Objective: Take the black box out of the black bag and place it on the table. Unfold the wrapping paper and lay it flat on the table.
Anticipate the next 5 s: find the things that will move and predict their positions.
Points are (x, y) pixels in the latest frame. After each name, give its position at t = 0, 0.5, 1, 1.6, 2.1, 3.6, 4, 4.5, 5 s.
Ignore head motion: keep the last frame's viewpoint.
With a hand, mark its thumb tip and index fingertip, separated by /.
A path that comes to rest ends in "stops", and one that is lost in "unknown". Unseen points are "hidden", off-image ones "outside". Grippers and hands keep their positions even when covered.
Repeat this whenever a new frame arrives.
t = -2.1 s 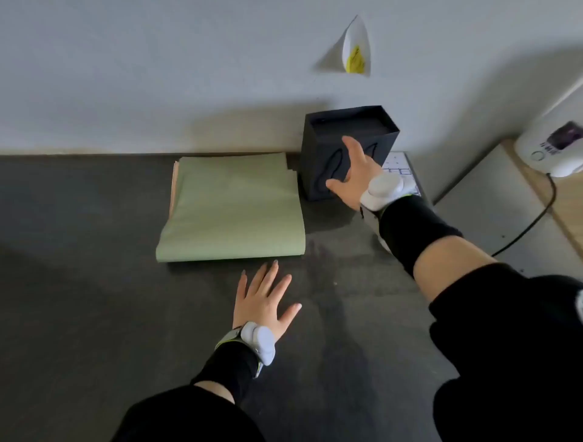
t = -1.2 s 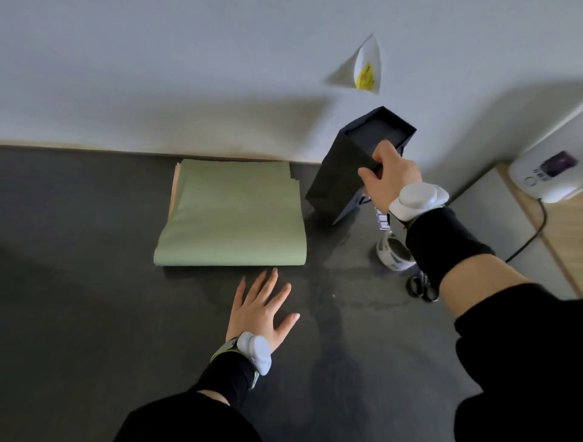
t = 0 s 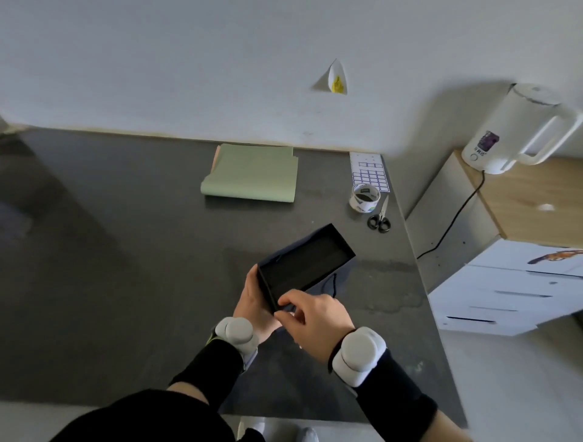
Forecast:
black paper gift bag: (314, 278) (308, 306) (310, 312) (309, 312) (295, 274) (304, 228) (322, 215) (348, 155) (335, 144)
black box: (305, 266) (287, 275) (297, 280) (303, 272) (340, 173) (319, 305) stops
left hand: (298, 307)/(267, 260) (290, 319)/(269, 260) (288, 318)/(276, 255) (291, 319)/(276, 257) (273, 290)/(252, 243) (280, 246)/(261, 191) (294, 219)/(289, 155) (297, 202)/(292, 183) (292, 229)/(291, 215)
right hand: (275, 306)/(274, 299) (293, 286)/(279, 249) (307, 288)/(284, 250) (314, 282)/(283, 229) (341, 185)/(356, 96) (348, 244)/(373, 210) (353, 233)/(359, 180) (338, 156)/(383, 145) (319, 146)/(360, 147)

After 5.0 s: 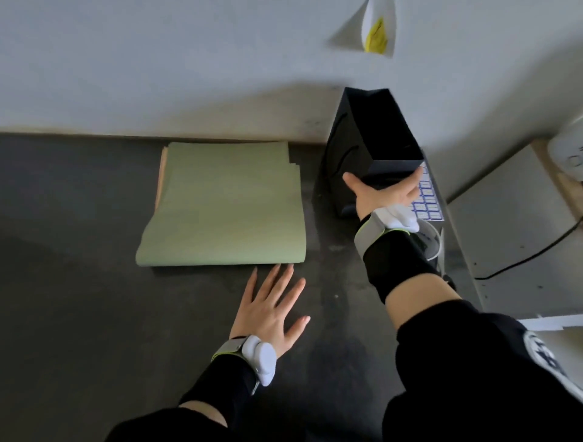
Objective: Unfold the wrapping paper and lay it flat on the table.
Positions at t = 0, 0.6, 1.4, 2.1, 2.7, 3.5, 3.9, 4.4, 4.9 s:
stack of green and tan wrapping paper: (225, 204) (225, 204) (228, 204) (205, 294) (141, 413) outside outside outside outside
left hand: (306, 317)/(301, 281) (304, 317)/(298, 284) (156, 252)/(145, 242) (99, 337)/(84, 328) outside outside outside outside outside
right hand: (349, 168)/(422, 166) (335, 224)/(368, 213) (288, 257)/(312, 234) (266, 329)/(286, 328) outside/(237, 427) outside outside outside outside

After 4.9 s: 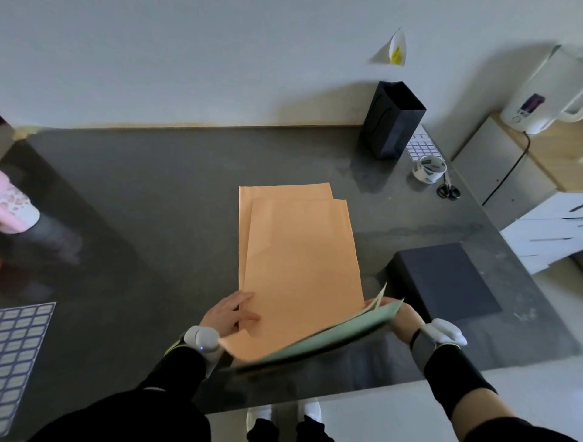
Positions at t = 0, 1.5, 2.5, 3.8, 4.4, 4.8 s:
single tan wrapping paper sheet: hidden (306, 305) (304, 295) (425, 283) (423, 280) (427, 258)
left hand: (248, 324)/(267, 317) (291, 282)/(278, 263) (282, 258)/(265, 235) (317, 282)/(290, 249) (311, 271)/(284, 239) (253, 276)/(228, 274)
right hand: (364, 311)/(368, 308) (326, 288)/(338, 268) (340, 254)/(353, 240) (493, 224)/(495, 229) (479, 212)/(492, 205) (331, 239)/(346, 226)

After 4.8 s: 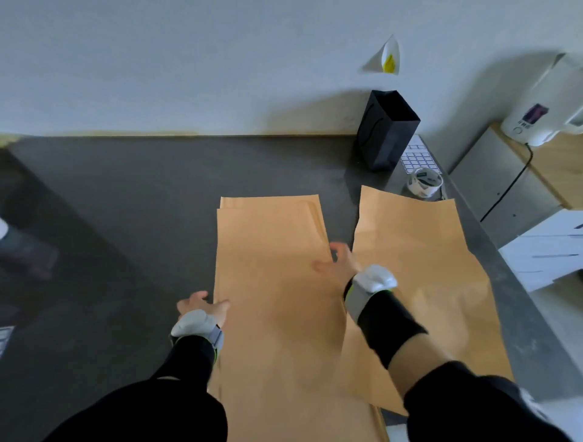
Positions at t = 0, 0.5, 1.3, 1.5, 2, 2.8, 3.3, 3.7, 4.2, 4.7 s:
stack of green and tan wrapping paper: (278, 305) (280, 304) (239, 259) (235, 242) (228, 223) stops
single tan wrapping paper sheet: (424, 292) (424, 292) (424, 292) (424, 292) (424, 292) (424, 292) (424, 303) (355, 296) (317, 299) (316, 300)
left hand: (229, 299)/(204, 296) (241, 304)/(234, 308) (189, 235)/(164, 220) (214, 244)/(196, 217) (233, 315)/(257, 261) (323, 271)/(322, 257) (374, 272)/(367, 283) (306, 271)/(284, 265) (337, 325)/(313, 282) (344, 322)/(316, 282)
right hand: (312, 262)/(331, 246) (331, 303)/(350, 291) (287, 254)/(293, 241) (282, 244)/(290, 230) (275, 243)/(285, 230) (369, 237)/(374, 229) (473, 286)/(480, 298) (410, 269)/(418, 270) (360, 301)/(368, 270) (408, 259)/(426, 241)

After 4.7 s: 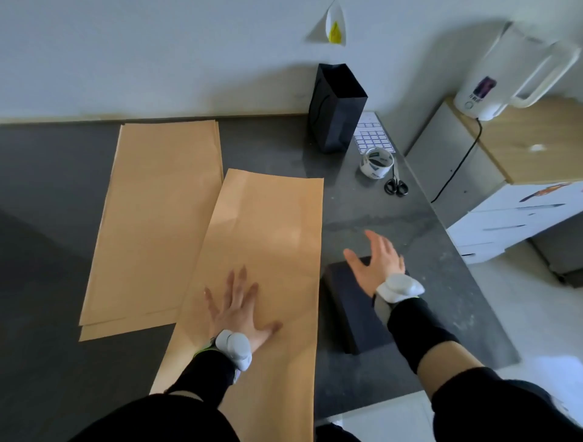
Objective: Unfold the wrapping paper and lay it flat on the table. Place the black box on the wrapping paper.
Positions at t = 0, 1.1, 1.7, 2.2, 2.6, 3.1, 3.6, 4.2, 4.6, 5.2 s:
black box: (357, 308) (413, 266) (242, 280) (324, 250) (344, 260) (339, 264) (336, 268) stops
single tan wrapping paper sheet: (255, 296) (263, 299) (264, 320) (311, 299) (325, 305) (325, 311) stops
left hand: (283, 318)/(258, 276) (256, 256)/(252, 262) (198, 325)/(183, 304) (261, 316)/(246, 287) (277, 318)/(260, 287) (277, 320)/(260, 291) (298, 318)/(281, 272) (307, 339)/(289, 275) stops
right hand: (347, 248)/(367, 227) (370, 249)/(360, 255) (276, 257)/(281, 259) (341, 236)/(340, 237) (346, 250)/(345, 248) (350, 255)/(350, 254) (352, 256)/(357, 257) (351, 257)/(355, 260) (352, 255)/(356, 258) (356, 256)/(362, 260)

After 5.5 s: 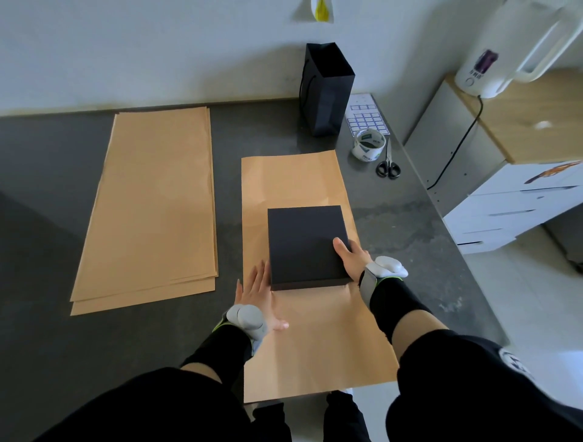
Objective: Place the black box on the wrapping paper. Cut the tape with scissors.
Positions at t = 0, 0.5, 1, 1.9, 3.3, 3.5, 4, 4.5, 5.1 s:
roll of clear tape: (368, 145) (368, 145) (368, 145) (369, 143) (449, 231) (468, 236) (501, 237) (494, 237) (479, 238)
left hand: (289, 320)/(266, 257) (289, 319)/(269, 264) (344, 209)/(329, 186) (340, 232)/(325, 204) (464, 264)/(462, 202) (473, 268)/(485, 208) (516, 219)/(485, 219) (493, 210)/(492, 237) (517, 215)/(438, 220)
right hand: (335, 236)/(343, 239) (359, 239)/(357, 248) (380, 193)/(385, 194) (370, 151)/(371, 150) (466, 233)/(483, 201) (485, 239)/(496, 220) (496, 268)/(547, 232) (501, 266)/(535, 235) (521, 250)/(532, 245)

